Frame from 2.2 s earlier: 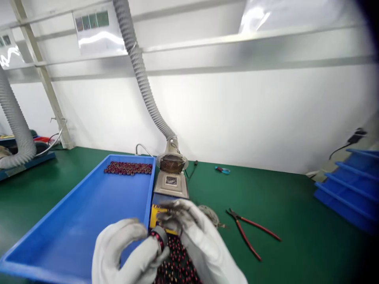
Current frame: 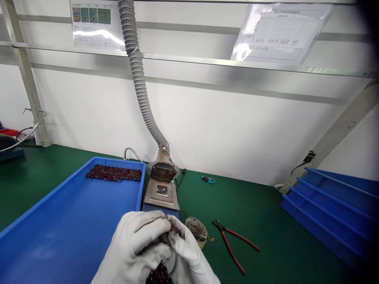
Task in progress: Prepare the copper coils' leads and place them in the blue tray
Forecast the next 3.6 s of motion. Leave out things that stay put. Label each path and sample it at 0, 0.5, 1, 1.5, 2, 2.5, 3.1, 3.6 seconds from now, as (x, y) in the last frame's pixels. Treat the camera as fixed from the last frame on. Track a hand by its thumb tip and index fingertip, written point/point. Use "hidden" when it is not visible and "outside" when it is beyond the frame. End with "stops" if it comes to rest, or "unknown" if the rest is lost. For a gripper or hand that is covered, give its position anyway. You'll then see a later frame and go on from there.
copper-wound stator coil: (171, 230) (161, 230) (160, 232) (159, 233) (163, 234) (164, 237) (164, 244) (162, 240)
left hand: (163, 242)/(170, 224) (152, 239)/(155, 226) (149, 229)/(157, 229) (144, 222)/(149, 223) (164, 241)/(168, 225) (150, 241)/(157, 234) (148, 248)/(157, 246) (147, 239)/(155, 242)
right hand: (164, 234)/(163, 220) (163, 225)/(163, 221) (157, 234)/(162, 227) (164, 223)/(165, 222) (172, 230)/(164, 221) (167, 224)/(165, 221) (163, 221)/(162, 223) (162, 226)/(163, 223)

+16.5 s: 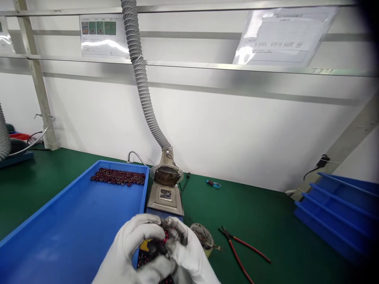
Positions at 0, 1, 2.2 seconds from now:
left hand: (156, 250)/(160, 238) (142, 234)/(145, 225) (136, 231)/(141, 224)
right hand: (163, 225)/(163, 226) (170, 228)/(166, 227) (160, 221)/(156, 226)

